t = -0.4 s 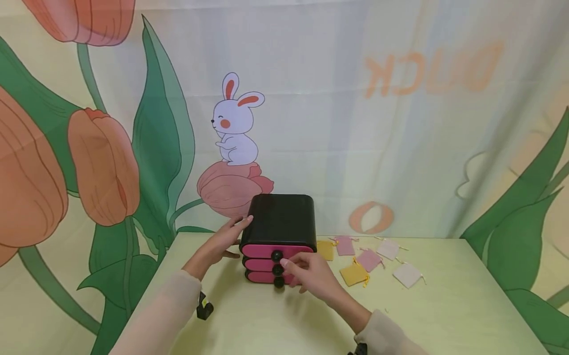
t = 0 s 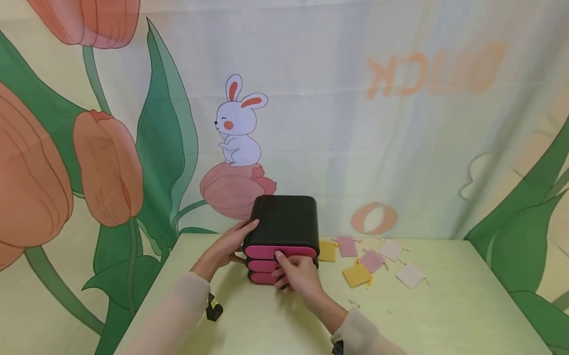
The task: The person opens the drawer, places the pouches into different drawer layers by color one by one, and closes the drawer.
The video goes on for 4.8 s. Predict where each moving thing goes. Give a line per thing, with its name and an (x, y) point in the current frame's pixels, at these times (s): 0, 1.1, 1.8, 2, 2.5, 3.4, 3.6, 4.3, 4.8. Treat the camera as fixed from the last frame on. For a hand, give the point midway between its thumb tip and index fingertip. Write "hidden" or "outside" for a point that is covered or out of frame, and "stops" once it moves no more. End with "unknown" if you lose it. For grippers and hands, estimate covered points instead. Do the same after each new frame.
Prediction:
pink drawer with black knob: (280, 252) (279, 269) stops
yellow drawstring pouch: (357, 275) (357, 275) (357, 275) (356, 276) (355, 277) (340, 252) (328, 244) (292, 269) (291, 272)
right hand: (276, 254) (272, 286) (299, 287) (330, 270) (359, 265) (349, 240) (338, 232) (300, 253) (310, 238)

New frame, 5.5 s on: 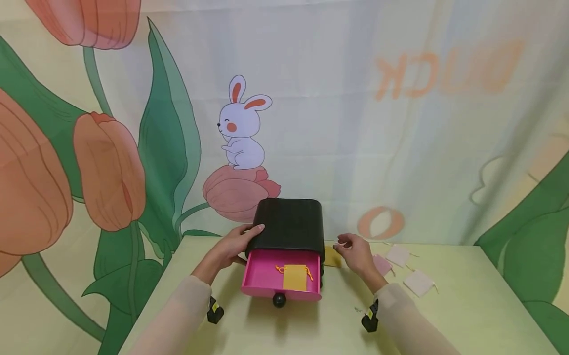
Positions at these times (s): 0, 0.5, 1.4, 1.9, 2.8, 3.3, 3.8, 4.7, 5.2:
yellow drawstring pouch: (333, 256) (332, 256) (333, 264) (339, 244) (278, 267) (271, 276) (276, 271) stops
right hand: (332, 237) (335, 244) (336, 252) (345, 233) (287, 247) (278, 258) (282, 250) (278, 305) (280, 275)

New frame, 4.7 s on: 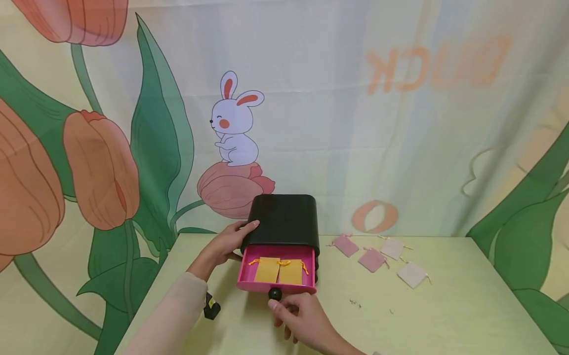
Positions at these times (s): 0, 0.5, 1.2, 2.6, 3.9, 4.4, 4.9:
pink drawer with black knob: (276, 270) (279, 262) (280, 252) stops
pink drawer with black knob: hidden hidden (269, 266) (278, 281) stops
right hand: (273, 299) (276, 270) (275, 257) (274, 299) (347, 260) (372, 248) (371, 252)

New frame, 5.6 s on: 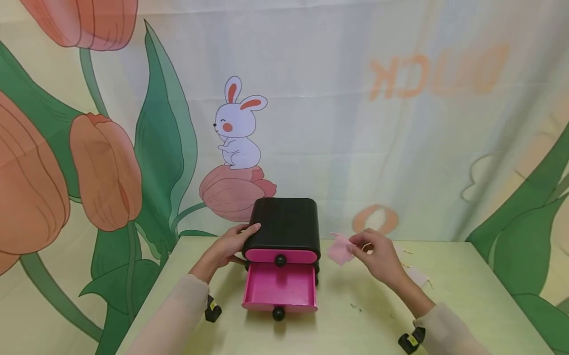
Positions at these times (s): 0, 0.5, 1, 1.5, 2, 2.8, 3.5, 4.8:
pink drawstring pouch: (340, 250) (303, 277) (296, 290) stops
pink drawstring pouch: (345, 249) (345, 249) (345, 249) (345, 249) (342, 247) (342, 263) (343, 245) (272, 289)
right hand: (343, 240) (308, 262) (300, 275) (331, 249) (339, 235) (343, 248) (348, 233) (282, 272)

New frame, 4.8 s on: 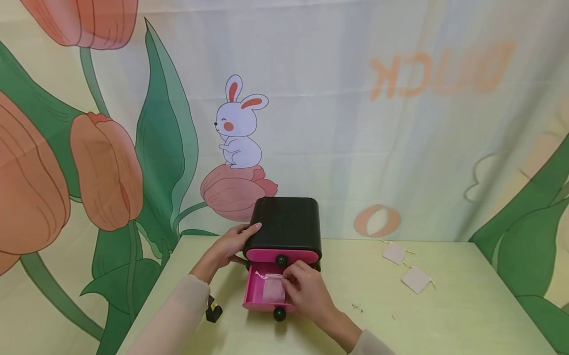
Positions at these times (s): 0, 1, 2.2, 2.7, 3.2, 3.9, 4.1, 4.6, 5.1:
pink drawer with black knob: (277, 289) (277, 289) (280, 286) (282, 276) (282, 269) stops
pink drawer with black knob: hidden hidden hidden hidden (269, 281) (281, 282) (282, 287) (282, 300) (282, 299)
right hand: (283, 272) (275, 292) (273, 306) (277, 277) (278, 273) (280, 281) (279, 288) (278, 313) (280, 318)

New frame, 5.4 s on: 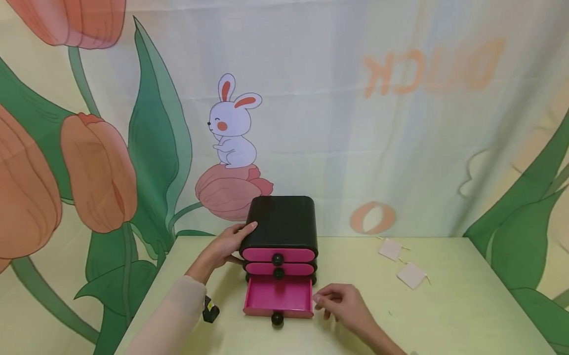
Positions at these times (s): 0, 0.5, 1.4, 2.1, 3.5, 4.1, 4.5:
white drawstring pouch: (411, 275) (411, 275) (409, 277) (335, 275) (294, 297) stops
right hand: (312, 289) (383, 257) (410, 264) (341, 257) (300, 278) (360, 242) (386, 235)

